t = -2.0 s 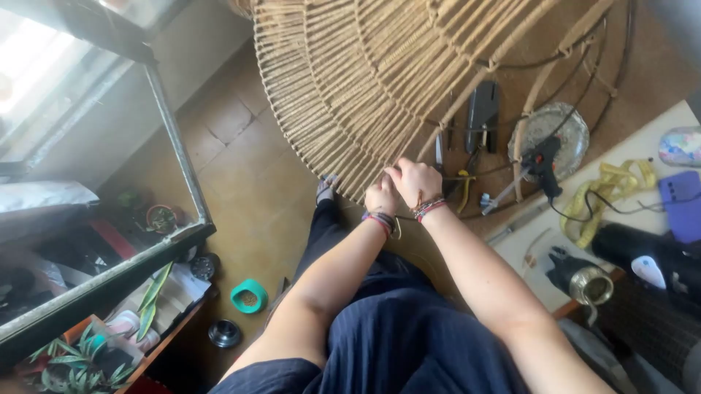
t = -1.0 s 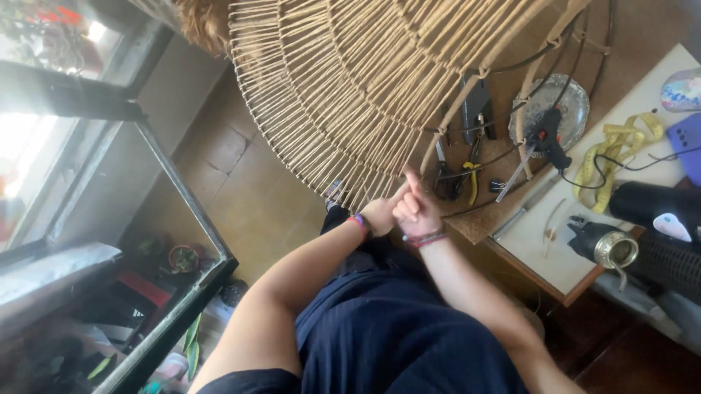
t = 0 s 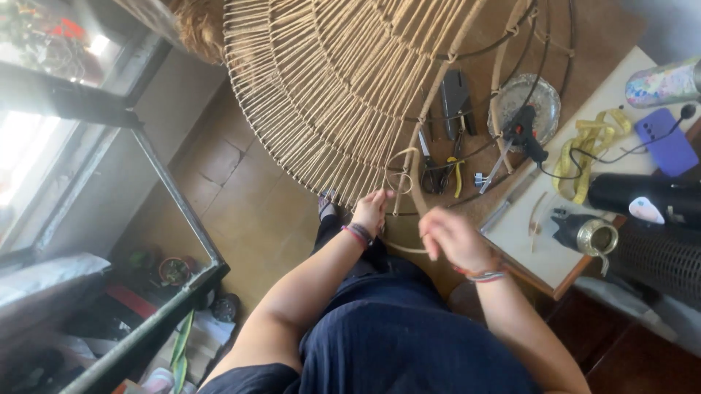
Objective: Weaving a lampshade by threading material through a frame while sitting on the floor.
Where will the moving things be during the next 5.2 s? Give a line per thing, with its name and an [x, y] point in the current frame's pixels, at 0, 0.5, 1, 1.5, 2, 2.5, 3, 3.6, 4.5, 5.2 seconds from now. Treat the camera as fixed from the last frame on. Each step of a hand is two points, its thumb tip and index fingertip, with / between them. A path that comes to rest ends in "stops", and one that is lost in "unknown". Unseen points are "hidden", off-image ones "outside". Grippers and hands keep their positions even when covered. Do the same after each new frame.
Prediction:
tan weaving cord: [403, 235] [403, 240] [417, 234] [428, 281] [371, 274] [397, 194] [385, 238] [403, 231] [366, 257] [392, 234]
left hand: [382, 189]/[392, 193] [404, 203]/[388, 219] [390, 196]/[394, 217] [393, 187]/[387, 215] [380, 198]/[391, 204] [390, 220]/[386, 222] [393, 209]/[385, 225] [399, 216]/[386, 227] [392, 210]/[387, 224] [374, 207]/[376, 206]
right hand: [431, 223]/[421, 234] [401, 170]/[393, 179] [454, 110]/[429, 106] [428, 235]/[442, 240] [401, 193]/[403, 195] [407, 207]/[397, 213] [407, 226]/[401, 235] [406, 215]/[398, 213] [414, 203]/[400, 202] [404, 178]/[396, 174]

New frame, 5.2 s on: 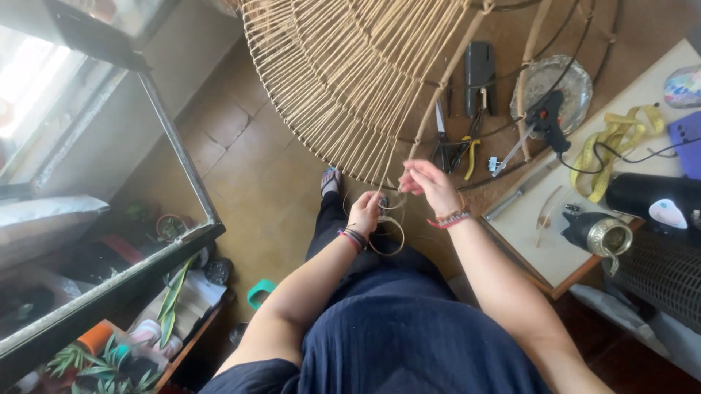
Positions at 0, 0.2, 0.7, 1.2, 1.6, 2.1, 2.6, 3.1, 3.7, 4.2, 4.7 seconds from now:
tan weaving cord: [391, 224] [403, 235] [401, 235] [394, 189] [407, 179] [378, 231] [380, 211] [386, 196] [385, 185] [381, 238] [383, 207]
left hand: [377, 194]/[380, 194] [377, 191]/[378, 185] [378, 192]/[380, 189] [392, 174]/[390, 175] [414, 161]/[408, 164] [374, 198]/[385, 208] [390, 220]/[377, 226] [381, 225]/[382, 209] [376, 213]/[366, 210] [384, 218]/[377, 221] [377, 210]/[373, 215]
right hand: [413, 169]/[406, 163] [424, 199]/[419, 195] [424, 195]/[418, 188] [400, 189]/[396, 184] [397, 182]/[393, 181] [373, 263]/[368, 263] [398, 238]/[398, 234] [387, 207]/[387, 203] [407, 223]/[400, 205] [398, 216]/[388, 216] [387, 238]/[381, 240]

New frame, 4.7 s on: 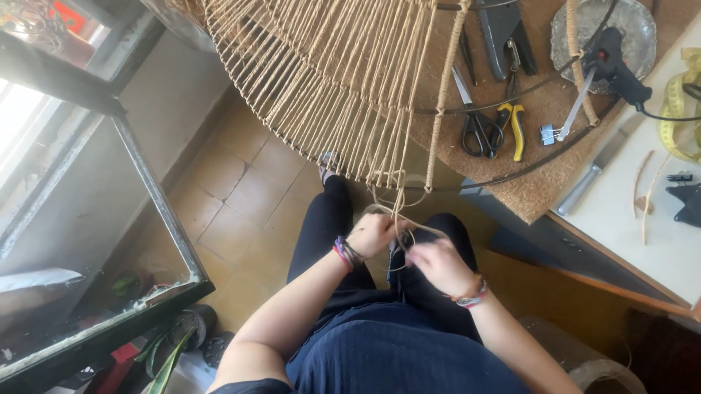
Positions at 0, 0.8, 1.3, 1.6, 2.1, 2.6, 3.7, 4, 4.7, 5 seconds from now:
woven wire-frame lampshade: [422, 55] [422, 55] [422, 55] [422, 55] [422, 55] [430, 47] [415, 20] stops
tan weaving cord: [407, 219] [384, 197] [418, 208] [430, 210] [407, 222] [395, 207] [369, 155] [379, 155] [413, 115] [403, 177]
left hand: [401, 223]/[397, 231] [406, 227]/[392, 233] [397, 208]/[410, 218] [408, 218]/[396, 234] [387, 208]/[398, 217] [395, 178]/[393, 182] [385, 135]/[392, 139] [385, 103]/[400, 108] [396, 203]/[380, 169] [393, 171]/[421, 162]
right hand: [421, 257]/[414, 262] [408, 210]/[401, 214] [425, 261]/[427, 276] [436, 246]/[437, 240] [455, 258]/[453, 229] [430, 200]/[439, 198] [433, 168]/[433, 161] [415, 110]/[416, 110] [408, 104]/[408, 105] [394, 215]/[386, 227]

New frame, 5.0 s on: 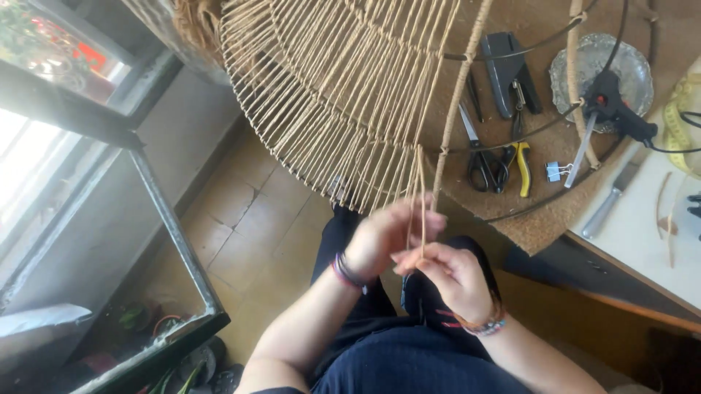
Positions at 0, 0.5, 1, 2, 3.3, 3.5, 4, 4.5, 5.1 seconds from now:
tan weaving cord: [421, 213] [408, 258] [410, 211] [415, 354] [377, 319] [381, 308] [474, 234] [516, 199] [506, 196]
black hot glue gun: [614, 106] [614, 106] [614, 106] [614, 106] [614, 106] [614, 106] [614, 106] [628, 98] [693, 94]
round silver plate: [601, 82] [601, 82] [601, 82] [601, 82] [601, 82] [601, 82] [601, 82] [625, 74] outside
left hand: [410, 207]/[436, 198] [393, 202]/[417, 218] [407, 245]/[402, 256] [419, 233]/[424, 269] [409, 238]/[420, 248] [411, 228]/[409, 243] [474, 172]/[467, 200] [486, 158]/[489, 180] [476, 154]/[480, 177]
right hand: [415, 252]/[407, 264] [433, 294]/[434, 298] [440, 256]/[419, 263] [441, 332]/[442, 344] [447, 309]/[448, 304] [497, 262]/[498, 258] [596, 137]/[585, 145] [632, 102]/[614, 135] [698, 99]/[671, 111]

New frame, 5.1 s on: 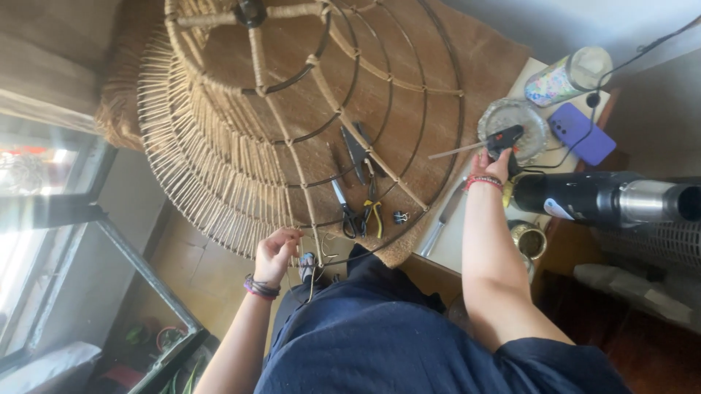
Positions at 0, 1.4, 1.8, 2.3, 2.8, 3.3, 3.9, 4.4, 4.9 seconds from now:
woven wire-frame lampshade: [298, 115] [297, 127] [300, 132] [307, 126] [313, 126] [310, 121] [309, 124] [306, 121] [306, 138]
tan weaving cord: [314, 268] [273, 265] [247, 272] [261, 275] [269, 262] [261, 256] [264, 254] [273, 260] [263, 276]
left hand: [294, 242]/[297, 258] [261, 239]/[270, 233] [240, 240]/[250, 235] [246, 236]/[253, 236] [256, 233]/[265, 230] [252, 229]/[259, 229] [253, 230]/[264, 229] [261, 232]/[263, 237] [251, 244]/[258, 247]
right hand: [508, 146]/[498, 151] [289, 62]/[303, 90] [280, 111]/[282, 114] [422, 233]/[434, 237] [421, 221]/[444, 219] [446, 211]/[447, 213] [442, 213]/[447, 214] [429, 215]/[444, 208] [408, 214]/[409, 212]

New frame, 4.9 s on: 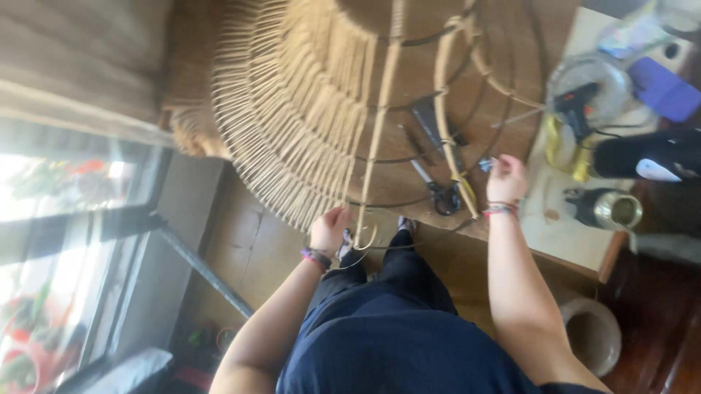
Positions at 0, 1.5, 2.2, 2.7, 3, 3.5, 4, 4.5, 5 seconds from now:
woven wire-frame lampshade: [375, 98] [346, 57] [340, 70] [335, 82] [306, 92] [318, 107] stops
tan weaving cord: [361, 241] [336, 194] [325, 207] [323, 201] [340, 195] [332, 256] [330, 255] [329, 243] [323, 255]
left hand: [346, 210]/[349, 214] [350, 206]/[346, 198] [336, 128]/[332, 135] [327, 218]/[329, 226] [325, 227]/[324, 238] [337, 202]/[346, 219] [334, 211]/[331, 209] [338, 223]/[326, 216] [327, 208]/[334, 215]
right hand: [496, 160]/[499, 157] [344, 145]/[354, 148] [359, 119]/[356, 116] [376, 144]/[372, 146] [358, 129]/[348, 126] [353, 255]/[354, 258] [348, 195]/[346, 206] [367, 139]/[353, 147] [345, 224]/[343, 236]

